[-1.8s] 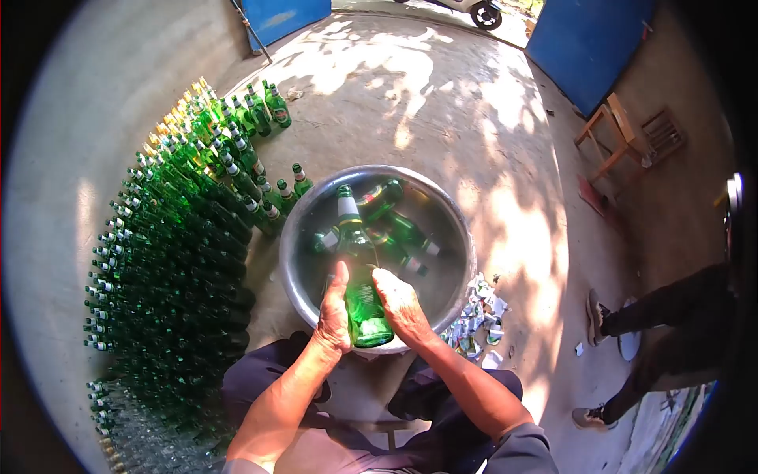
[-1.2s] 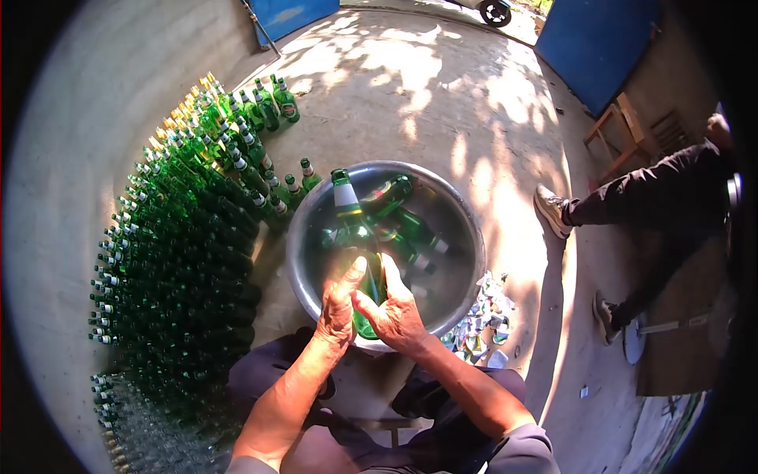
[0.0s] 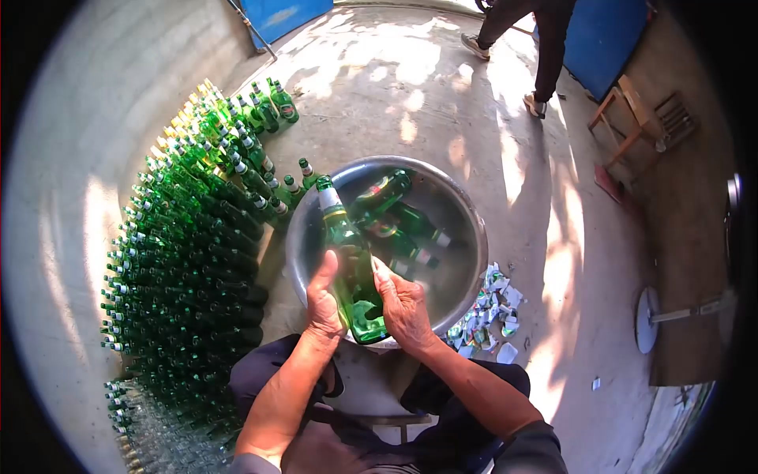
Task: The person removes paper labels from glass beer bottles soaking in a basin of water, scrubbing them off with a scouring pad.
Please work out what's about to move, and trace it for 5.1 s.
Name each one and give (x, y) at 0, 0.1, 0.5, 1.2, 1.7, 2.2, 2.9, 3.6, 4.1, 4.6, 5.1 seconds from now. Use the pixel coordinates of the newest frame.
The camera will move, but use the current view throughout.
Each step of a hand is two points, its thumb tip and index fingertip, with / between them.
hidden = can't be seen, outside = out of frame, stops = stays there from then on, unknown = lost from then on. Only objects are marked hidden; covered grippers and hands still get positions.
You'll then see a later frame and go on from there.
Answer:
oval paper beer label: hidden hidden (366, 264) (364, 269) (362, 271) (364, 274) (364, 276) (374, 281) hidden hidden hidden
right hand: (377, 276)/(369, 258) (378, 275)/(371, 257) (370, 278)/(367, 261) (375, 281)/(369, 267) (372, 295)/(366, 285) (372, 290)/(370, 285) (369, 292)/(366, 282) (378, 285)/(377, 285) (373, 281)/(374, 285) (377, 277)/(380, 283) (378, 276)/(378, 277)

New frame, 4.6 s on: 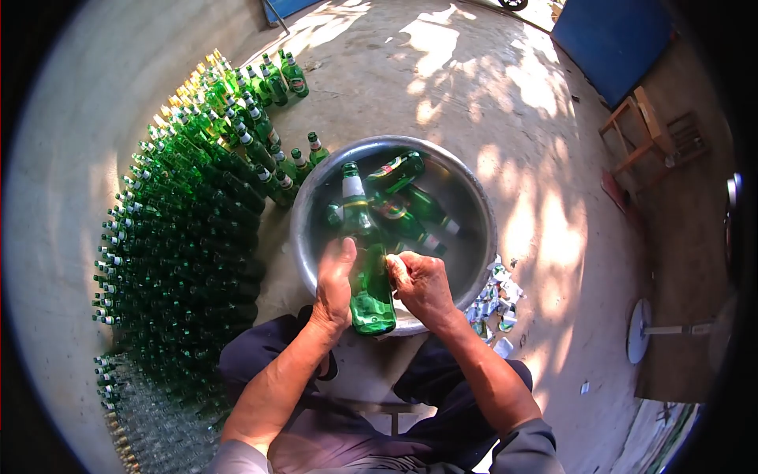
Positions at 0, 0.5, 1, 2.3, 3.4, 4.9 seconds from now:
left hand: (346, 238)/(362, 242) (346, 238)/(360, 243) (343, 239)/(359, 241) (341, 235)/(359, 239) (327, 233)/(360, 234) (340, 231)/(360, 228)
right hand: (388, 260)/(390, 267) (389, 260)/(388, 260) (387, 259)/(385, 261) (395, 248)/(390, 251) (397, 249)/(395, 257) (393, 252)/(391, 263)

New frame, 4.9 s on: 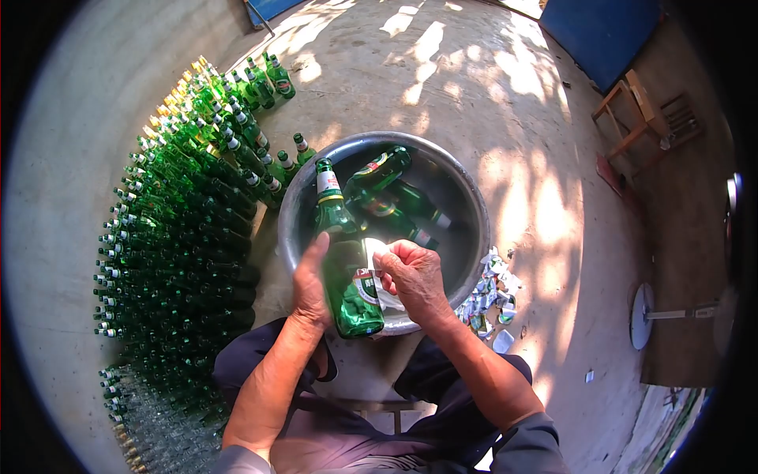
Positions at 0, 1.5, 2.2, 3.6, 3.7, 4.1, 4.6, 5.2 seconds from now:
oval paper beer label: (371, 270) (369, 271) (369, 263) (371, 284) (372, 284) (368, 279) (372, 277) (387, 283)
left hand: (322, 233)/(343, 229) (300, 226)/(355, 218) (288, 223)/(348, 211) (309, 230)/(355, 224) (309, 229)/(355, 224) (306, 226)/(345, 227) (309, 225)/(333, 225) (320, 227)/(329, 223)
right hand: (378, 251)/(376, 262) (398, 254)/(397, 266) (420, 252)/(416, 266) (380, 270)/(375, 273) (380, 269)/(378, 276) (383, 267)/(384, 276) (386, 268)/(389, 277) (406, 259)/(408, 266)

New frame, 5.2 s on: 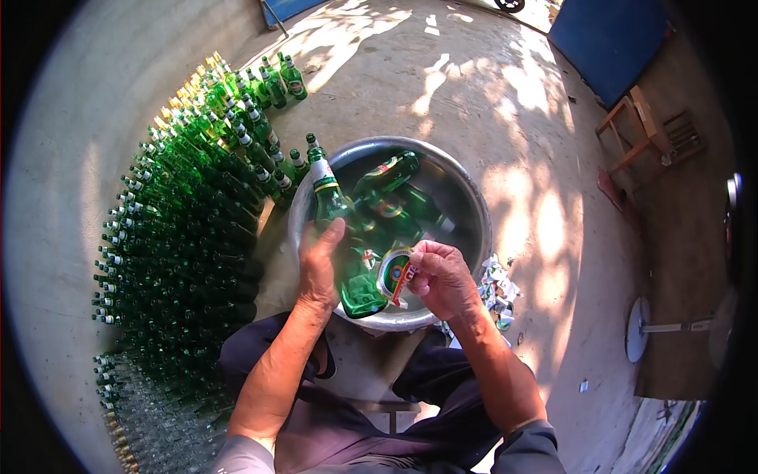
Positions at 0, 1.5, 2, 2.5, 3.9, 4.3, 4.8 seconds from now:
left hand: (335, 219)/(343, 217) (341, 228)/(350, 229) (340, 229)/(340, 231) (337, 228)/(340, 232) (304, 220)/(347, 217) (313, 222)/(340, 227) (316, 222)/(342, 227)
right hand: (415, 253)/(416, 259) (480, 222)/(482, 231) (375, 273)/(378, 265) (380, 259)/(387, 259) (404, 241)/(407, 246) (372, 282)/(377, 269) (386, 271)/(389, 270)

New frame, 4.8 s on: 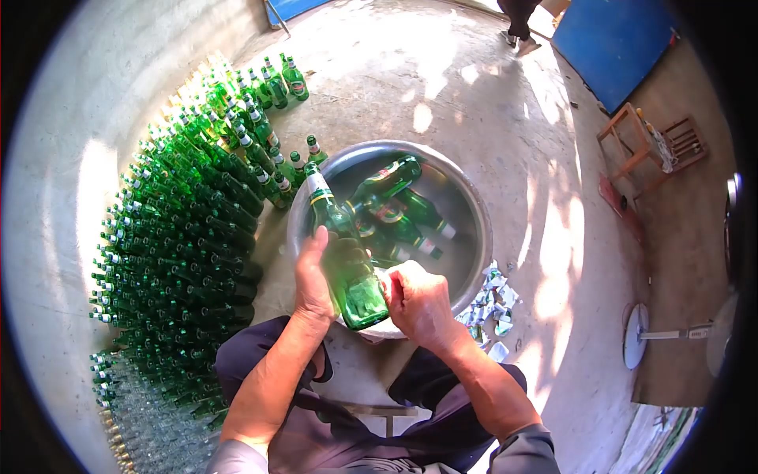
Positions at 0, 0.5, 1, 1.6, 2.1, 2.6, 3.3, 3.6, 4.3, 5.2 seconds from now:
green glass beer bottle: (343, 251) (347, 253) (353, 261) (358, 267) (361, 274) (375, 278) (391, 281) (396, 289) (381, 272) (322, 230)
left hand: (316, 228)/(342, 234) (318, 228)/(352, 229) (327, 235)/(357, 239) (334, 240)/(359, 256) (350, 249)/(367, 258) (374, 254)/(382, 262) (368, 245)/(397, 249) (371, 245)/(408, 255) (363, 251)/(385, 253) (295, 219)/(328, 222)
right hand: (386, 279)/(390, 278) (502, 236)/(511, 245) (516, 256)/(521, 253) (521, 265)/(519, 274) (455, 238)/(449, 248) (411, 247)/(398, 261) (378, 245)/(389, 238) (399, 227)/(392, 236) (369, 248)/(397, 219) (378, 281)/(389, 262)

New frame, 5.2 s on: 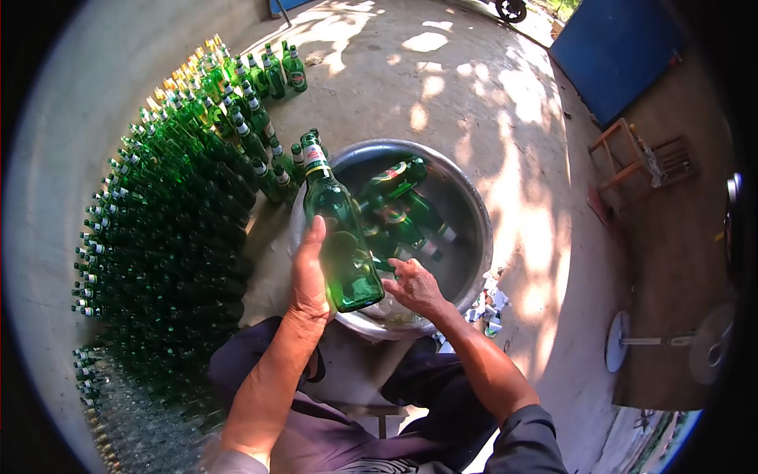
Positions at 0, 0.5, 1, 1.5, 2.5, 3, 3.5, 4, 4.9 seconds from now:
green glass beer bottle: (340, 231) (317, 234) (305, 235) (302, 238) (315, 243) (317, 245) (317, 244) (306, 242) (358, 255)
crumpled white scouring cloth: (381, 308) (381, 308) (381, 308) (381, 308) (399, 283) (452, 237) (462, 232) (419, 242) (378, 238)
left hand: (313, 218)/(344, 222) (286, 216)/(322, 215) (270, 216)/(307, 219) (274, 219)/(304, 220) (290, 222)/(316, 222) (296, 223)/(320, 224) (292, 222)/(316, 223) (280, 221)/(306, 226) (343, 241)/(358, 245)
right hand: (383, 282)/(393, 263) (410, 274)/(422, 268) (417, 297)/(426, 292) (421, 288)/(423, 287) (412, 281)/(418, 279) (464, 228)/(459, 239) (470, 220)/(469, 235) (418, 245)/(422, 255) (391, 261)/(381, 246)

